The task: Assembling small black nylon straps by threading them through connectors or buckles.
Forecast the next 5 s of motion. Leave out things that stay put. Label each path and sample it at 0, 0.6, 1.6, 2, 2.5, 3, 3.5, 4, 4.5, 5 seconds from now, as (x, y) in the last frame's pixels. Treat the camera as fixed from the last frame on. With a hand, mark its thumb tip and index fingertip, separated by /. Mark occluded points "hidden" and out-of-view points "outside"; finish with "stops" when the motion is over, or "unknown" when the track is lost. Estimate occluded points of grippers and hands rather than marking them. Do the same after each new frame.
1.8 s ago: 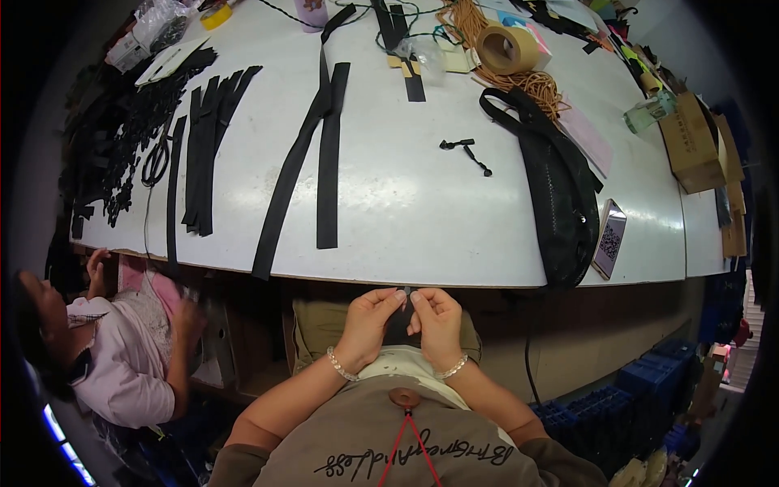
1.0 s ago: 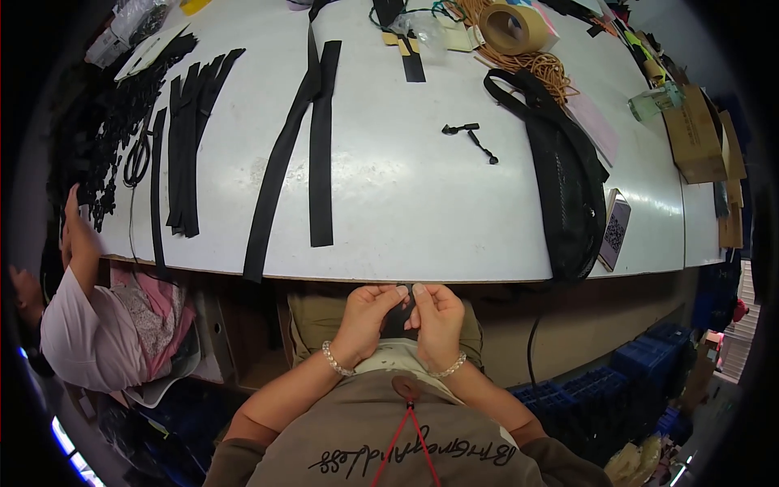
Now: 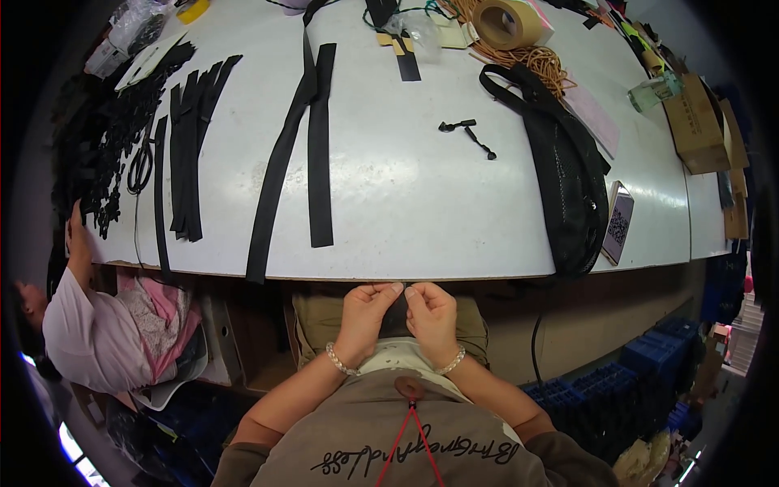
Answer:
black zipper slider with pull tab: hidden hidden (406, 309) (405, 303) (401, 292) (402, 291) (404, 288) (401, 287) (399, 290) (399, 295)
left hand: (398, 288)/(401, 289) (401, 292)/(404, 290) (399, 323)/(395, 314) (399, 311)/(395, 302) (394, 293)/(394, 291) (396, 294)/(398, 292) (397, 290)/(400, 290) (393, 285)/(397, 286) (396, 291)/(399, 293) (386, 319)/(387, 314)
right hand: (408, 291)/(406, 301) (417, 292)/(412, 301) (416, 322)/(417, 315) (415, 309)/(416, 309) (412, 290)/(408, 291) (411, 288)/(411, 291) (413, 283)/(415, 288) (408, 286)/(408, 287) (412, 284)/(413, 286) (411, 316)/(414, 309)

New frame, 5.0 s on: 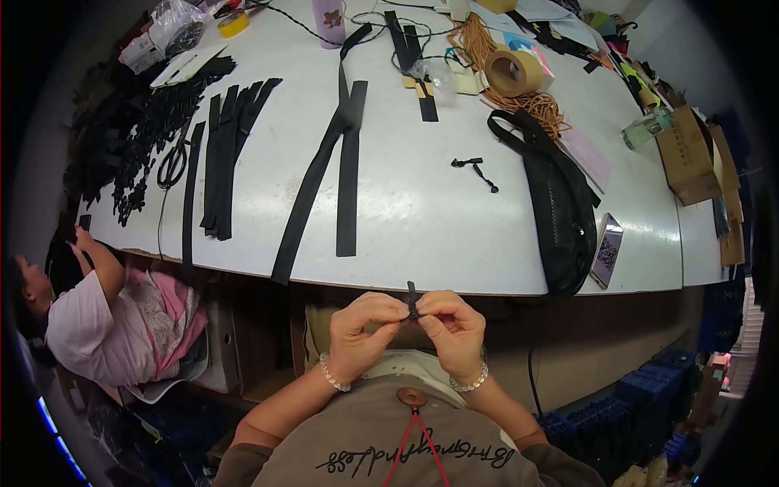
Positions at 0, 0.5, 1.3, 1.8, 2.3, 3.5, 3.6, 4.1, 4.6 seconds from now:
left hand: (400, 322)/(402, 316) (408, 321)/(408, 312) (408, 309)/(407, 310) (408, 309)/(409, 307) (405, 304)/(407, 306) (405, 323)/(402, 315) (404, 325)/(402, 318) (407, 325)/(405, 318) (410, 331)/(406, 322)
right hand: (422, 319)/(425, 312) (430, 317)/(430, 308) (422, 306)/(420, 305) (422, 306)/(420, 305) (419, 301)/(419, 302) (421, 321)/(422, 314) (421, 323)/(423, 316) (426, 323)/(426, 315) (428, 326)/(430, 321)

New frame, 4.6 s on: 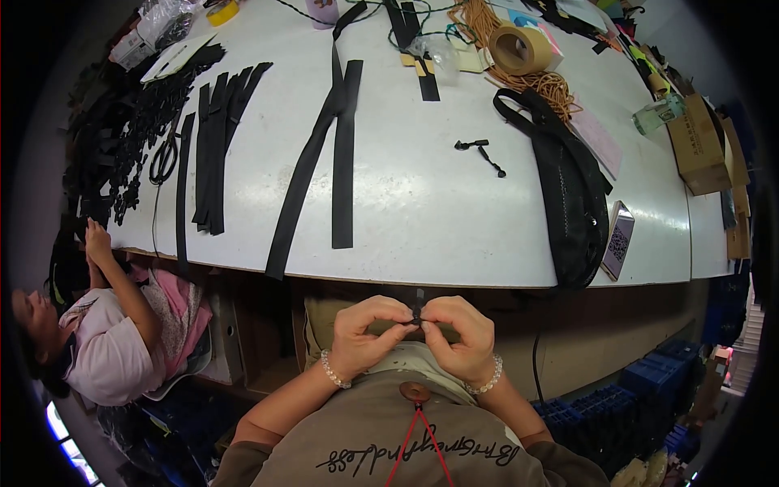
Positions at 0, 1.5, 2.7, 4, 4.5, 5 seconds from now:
left hand: (410, 328)/(406, 318) (409, 295)/(409, 300) (406, 322)/(404, 316) (410, 309)/(407, 305) (408, 295)/(407, 295) (409, 298)/(411, 299)
right hand: (430, 323)/(431, 318) (421, 293)/(419, 293) (427, 318)/(428, 312) (422, 308)/(422, 304) (421, 295)/(422, 295) (424, 292)/(426, 293)

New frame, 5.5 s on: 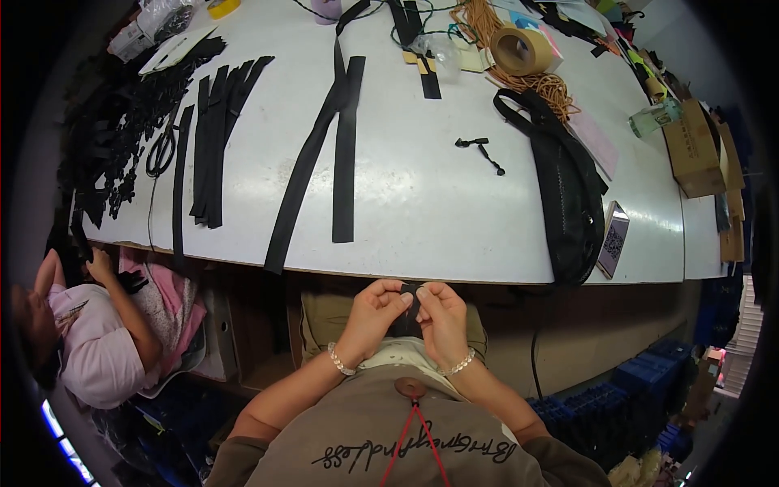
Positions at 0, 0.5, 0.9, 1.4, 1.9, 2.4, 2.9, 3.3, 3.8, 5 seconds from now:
black nylon zipper strip: (407, 317) (413, 319) (414, 321) (414, 322) (404, 319) (400, 317) (409, 322) (410, 323) (412, 345) (408, 369)
black zipper slider with pull tab: (413, 292) (418, 294) (419, 295) (418, 300) (411, 296) (409, 293) (416, 292) (412, 311) hidden hidden
left hand: (409, 298)/(408, 293) (410, 310)/(411, 302) (411, 312)/(411, 305) (414, 314)/(411, 305) (405, 295)/(406, 295) (403, 289)/(406, 290) (406, 313)/(407, 294) (400, 315)/(403, 304) (413, 327)/(411, 326) (394, 334)/(395, 335)
right hand: (423, 293)/(425, 292) (428, 307)/(430, 301) (428, 311)/(431, 305) (431, 311)/(433, 305) (421, 293)/(419, 292) (421, 284)/(421, 286) (424, 305)/(422, 300) (422, 320)/(425, 315) (410, 332)/(398, 320) (405, 343)/(400, 334)

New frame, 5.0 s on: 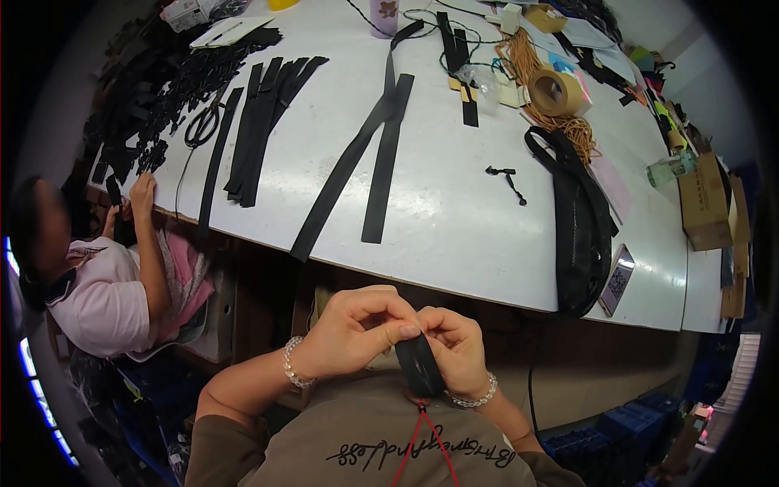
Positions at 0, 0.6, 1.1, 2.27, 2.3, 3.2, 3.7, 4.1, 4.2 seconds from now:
black nylon zipper strip: (419, 364) (432, 322) (435, 310) (437, 315) (437, 315) (436, 326) (433, 330) stops
black zipper slider with pull tab: hidden hidden (430, 267) (435, 281) (435, 281) (435, 286) (443, 272) (436, 277) (432, 271)
left hand: (413, 327)/(412, 329) (428, 279)/(427, 282) (437, 259)/(439, 264) (429, 297)/(428, 285) (429, 297)/(428, 286) (424, 295)/(434, 276) (431, 304)/(444, 289) (425, 302)/(436, 286) (421, 301)/(431, 282)
right hand: (418, 340)/(414, 332) (430, 294)/(420, 296) (438, 278)/(428, 272) (453, 292)/(454, 283) (452, 294)/(453, 285) (445, 295)/(445, 290) (441, 302)/(444, 299) (439, 298)/(439, 298) (438, 295)/(438, 294)

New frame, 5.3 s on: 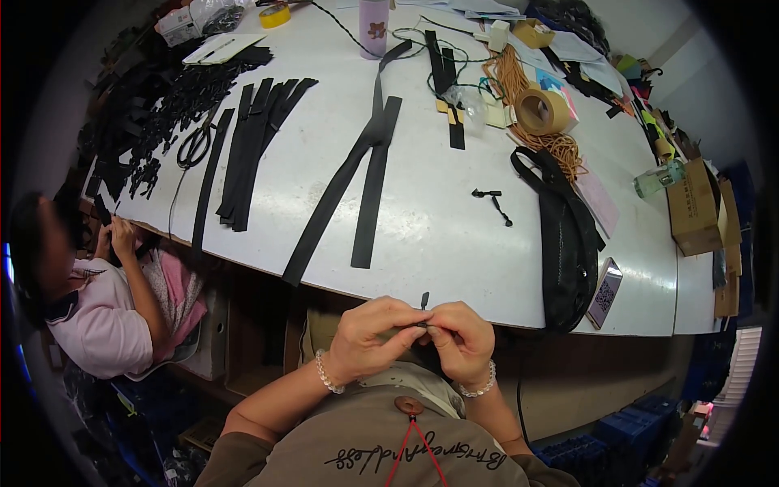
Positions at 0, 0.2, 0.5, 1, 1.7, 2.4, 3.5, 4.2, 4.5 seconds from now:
black zipper slider with pull tab: (425, 303) (424, 309) (426, 305) (420, 284) (423, 297) (418, 293) (427, 297) (426, 305) (422, 307)
left hand: (417, 332)/(428, 314) (419, 336)/(431, 320) (419, 330)/(430, 314) (414, 303)/(417, 283) (417, 316)/(419, 300) (414, 328)/(417, 314) stops

